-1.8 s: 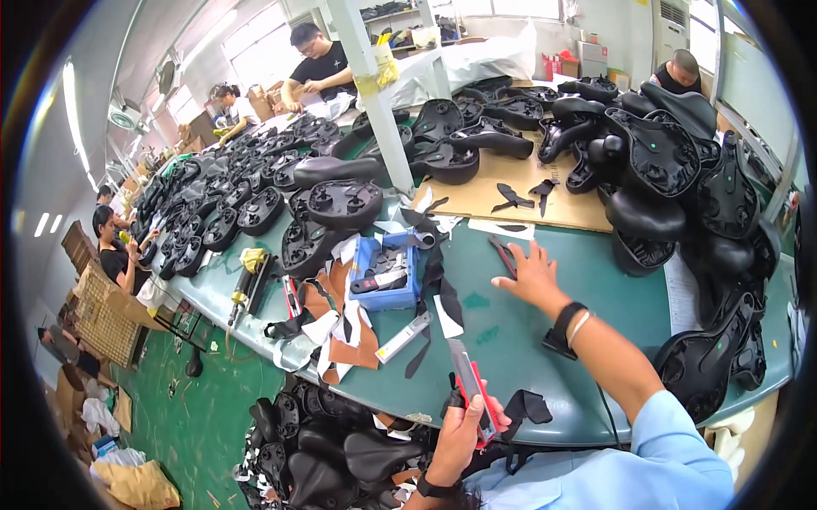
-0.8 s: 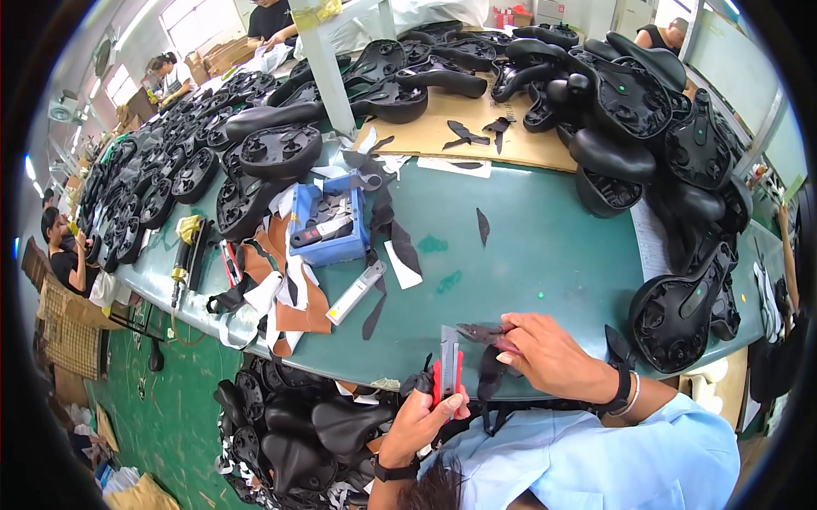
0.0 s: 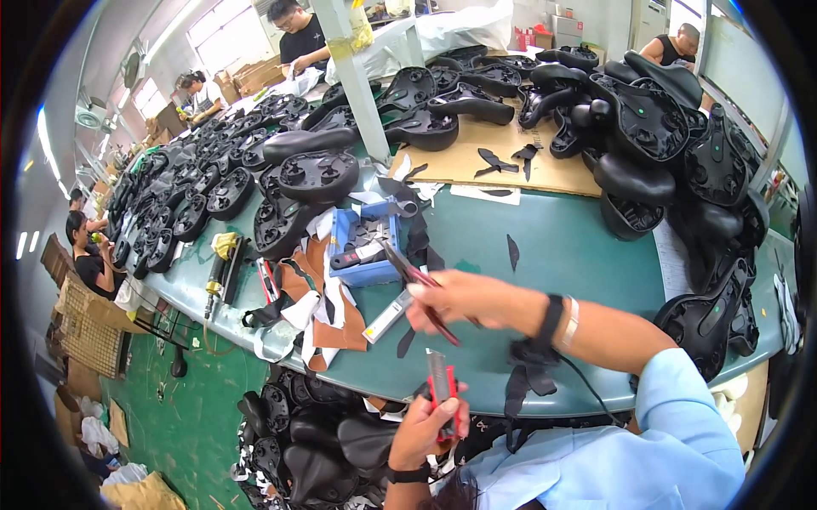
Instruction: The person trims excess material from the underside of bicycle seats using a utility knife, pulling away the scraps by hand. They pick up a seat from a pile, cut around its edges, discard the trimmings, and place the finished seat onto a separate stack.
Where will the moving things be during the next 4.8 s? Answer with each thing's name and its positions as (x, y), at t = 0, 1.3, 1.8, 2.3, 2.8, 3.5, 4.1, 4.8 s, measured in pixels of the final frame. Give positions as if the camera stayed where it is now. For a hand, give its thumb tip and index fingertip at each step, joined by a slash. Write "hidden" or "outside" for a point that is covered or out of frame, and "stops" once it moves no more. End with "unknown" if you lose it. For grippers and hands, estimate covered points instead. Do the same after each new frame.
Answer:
red utility knife: (442, 391) (711, 355) (628, 337) (619, 367) (639, 287) (616, 347) (615, 339) (622, 341)
red-handled pliers: (419, 288) (479, 250) stops
black bicycle seat: (700, 329) (665, 326) (572, 336) (571, 341) (563, 361) (590, 344) (581, 350) (567, 347)
curved black trimming strip: hidden hidden hidden hidden hidden (565, 316) (561, 298) (586, 247)
left hand: (451, 401)/(462, 390) (596, 324)/(590, 305) (555, 289)/(536, 297) (546, 301)/(525, 309) (523, 336)/(500, 325) (582, 326)/(566, 326) (575, 310)/(556, 309) (554, 299)/(522, 318)
right hand: (415, 297)/(425, 317) (683, 363)/(690, 357) (635, 358)/(635, 323) (617, 399)/(622, 361) (631, 319)/(635, 289) (620, 378)/(621, 342) (614, 365)/(616, 329) (631, 368)/(620, 340)

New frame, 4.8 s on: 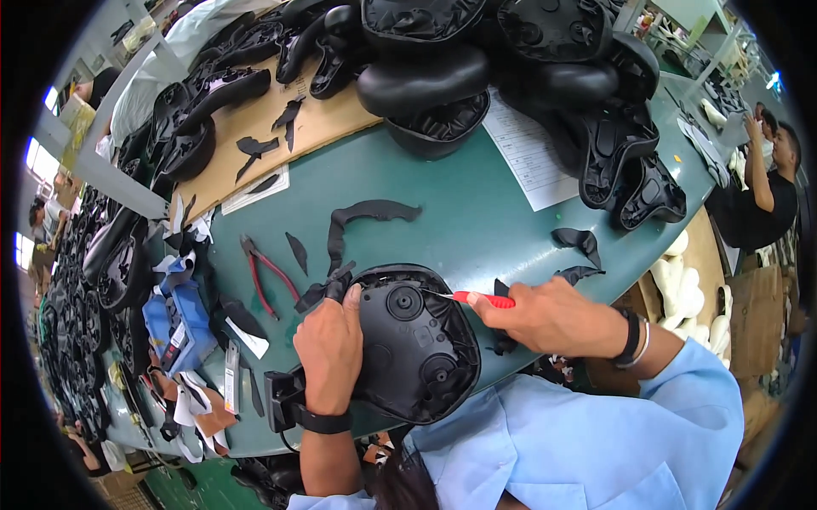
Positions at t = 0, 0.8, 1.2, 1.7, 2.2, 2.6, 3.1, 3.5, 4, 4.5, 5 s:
red utility knife: (480, 300) (466, 258) (500, 268) (499, 288) (528, 305) (503, 286) (521, 330) (502, 285) (512, 363) (523, 367) (519, 362)
black bicycle seat: (402, 344) (408, 349) (424, 341) (412, 332) (437, 368) (447, 361) (429, 361) (437, 345) (395, 338) stops
long black trimming strip: hidden hidden (403, 294) (354, 301) (282, 382) (426, 303) (286, 305) (284, 353) stops
left hand: (362, 290)/(343, 323) (357, 304)/(343, 317) (439, 310)/(429, 298) (306, 298)/(324, 282) (186, 378)/(229, 388) (453, 342)/(449, 340) (138, 275)/(142, 264) (409, 372)/(388, 352) (448, 368)/(414, 350) (450, 385)/(425, 363) (445, 365)/(415, 352)
right hand: (510, 325)/(474, 303) (467, 305)/(449, 257) (503, 302)/(499, 245) (532, 314)/(507, 281) (554, 326)/(523, 301) (529, 304)/(503, 277) (543, 364)/(530, 322) (481, 334)/(503, 256) (529, 368)/(497, 361) (537, 383)/(515, 363) (552, 369)/(505, 367)

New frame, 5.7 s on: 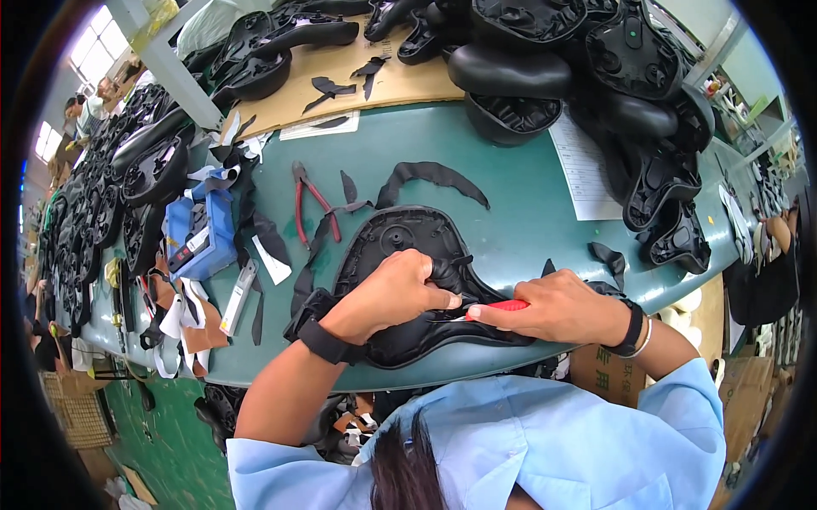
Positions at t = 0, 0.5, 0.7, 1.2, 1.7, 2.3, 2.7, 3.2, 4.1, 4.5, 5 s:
red utility knife: (495, 309) (495, 297) (573, 220) (568, 218) (530, 255) (539, 308) (519, 264) (542, 262) (510, 252) (518, 240) (525, 236)
black bicycle seat: (408, 283) (416, 297) (287, 113) hidden hidden hidden hidden hidden hidden hidden hidden
black bicycle seat: (526, 18) (526, 18) (526, 18) (505, 8) (442, 281) (434, 300) (428, 326) (439, 326) (433, 286) (437, 265) (483, 314)
left hand: (452, 302)/(434, 304) (358, 250)/(326, 277) (243, 133)/(259, 158) (481, 7)/(478, 22) (397, 253)/(394, 249) (412, 245)/(389, 257) (382, 278)/(373, 288) (475, 291)/(450, 294) (441, 222)/(428, 209) (363, 179)/(398, 184) (468, 368)/(459, 329)
right hand: (516, 322)/(479, 310) (506, 313)/(498, 284) (558, 243)/(563, 218) (569, 223)/(564, 214) (533, 270)/(526, 253) (547, 336)/(524, 296) (509, 305)/(518, 245) (533, 295)/(539, 237) (524, 286)/(513, 241) (536, 261)/(509, 232) (539, 244)/(501, 240)

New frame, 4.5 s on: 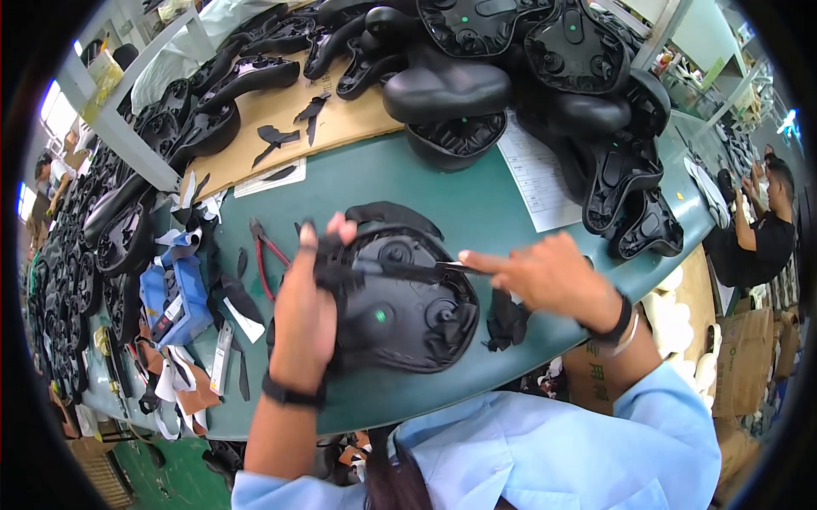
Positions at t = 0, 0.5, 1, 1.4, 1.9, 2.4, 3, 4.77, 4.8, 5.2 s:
red utility knife: (475, 266) (482, 261) (530, 287) (492, 280) (525, 384) (448, 260) (491, 184) (500, 120) (500, 112) (442, 371)
black bicycle seat: (398, 303) (452, 341) (463, 342) (411, 334) (446, 347) (403, 352) (381, 299) (201, 77) (209, 74) (209, 74)
black bicycle seat: (447, 91) (447, 91) (447, 91) (447, 91) (447, 91) (447, 91) (447, 91) (447, 91) (447, 91) (407, 269)
left hand: (310, 236)/(346, 232) (439, 401)/(430, 361) (302, 310)/(283, 295) (400, 364)/(389, 348) (469, 394)/(420, 350) (395, 376)/(369, 352) (361, 356)/(395, 342) (241, 147)/(260, 162) (277, 141)/(291, 156) (330, 217)/(370, 227)
right hand: (497, 283)/(465, 260) (498, 266)/(457, 270) (556, 310)/(528, 270) (511, 307)/(483, 274) (527, 401)/(531, 352) (467, 292)/(449, 229) (487, 226)/(492, 184) (495, 118)/(491, 104) (492, 107)/(488, 95) (467, 351)/(445, 339)

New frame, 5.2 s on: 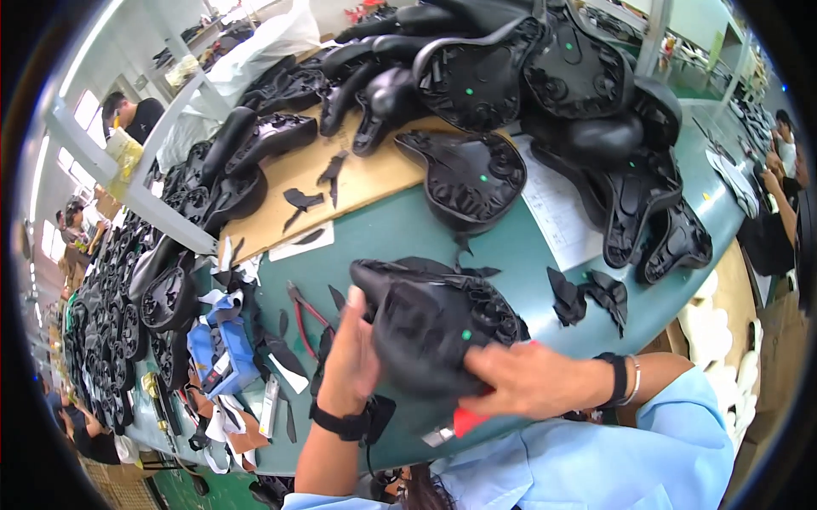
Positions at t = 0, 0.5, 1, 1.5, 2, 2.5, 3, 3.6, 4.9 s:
red utility knife: (470, 417) (519, 325) (540, 393) (492, 317) (530, 347) (496, 335) (480, 321) (582, 335) (546, 327)
black bicycle seat: (434, 329) (436, 370) (429, 401) (441, 411) (445, 389) (436, 370) (473, 392) (501, 390) (478, 389)
left hand: (360, 287)/(399, 289) (401, 331)/(398, 338) (381, 379)/(377, 385) (425, 407)/(403, 400) (435, 361)/(446, 361) (423, 322)/(411, 327) (375, 382)/(402, 362) (160, 427)/(169, 446) (437, 363)/(405, 356)
right hand: (494, 398)/(471, 390) (542, 339)/(500, 331) (538, 407)/(542, 360) (492, 374)/(484, 310) (541, 371)/(518, 341) (514, 361)/(492, 322) (505, 324)/(471, 322) (601, 356)/(562, 331) (524, 372)/(546, 301)

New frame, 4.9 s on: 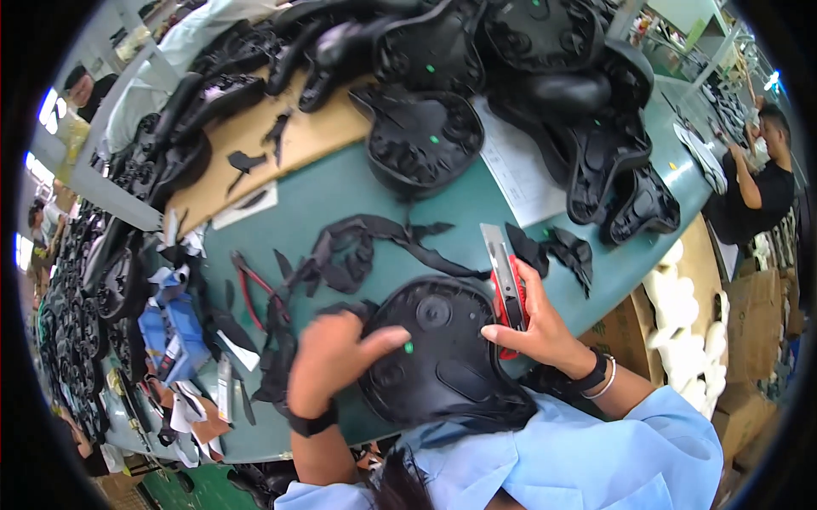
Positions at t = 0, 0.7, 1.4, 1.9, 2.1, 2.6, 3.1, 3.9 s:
red utility knife: (506, 287) (474, 276) (516, 325) (461, 273) (513, 235) (493, 306) (471, 283) (473, 271)
black bicycle seat: (421, 138) (395, 250) (410, 340) (402, 368) (405, 369) (410, 352) (401, 334) (448, 363)
left hand: (390, 330)/(355, 325) (321, 222)/(353, 231) (365, 291)/(354, 299) (348, 353)/(339, 355) (362, 364)/(329, 351) (436, 320)/(425, 325) (397, 302)/(383, 293) (361, 400)/(383, 361)
right hand: (485, 336)/(505, 259) (463, 306)/(456, 287) (522, 350)/(503, 310) (460, 309)/(450, 251) (494, 279)/(492, 221) (514, 334)/(485, 298) (489, 307)/(466, 266) (492, 276)/(453, 282)

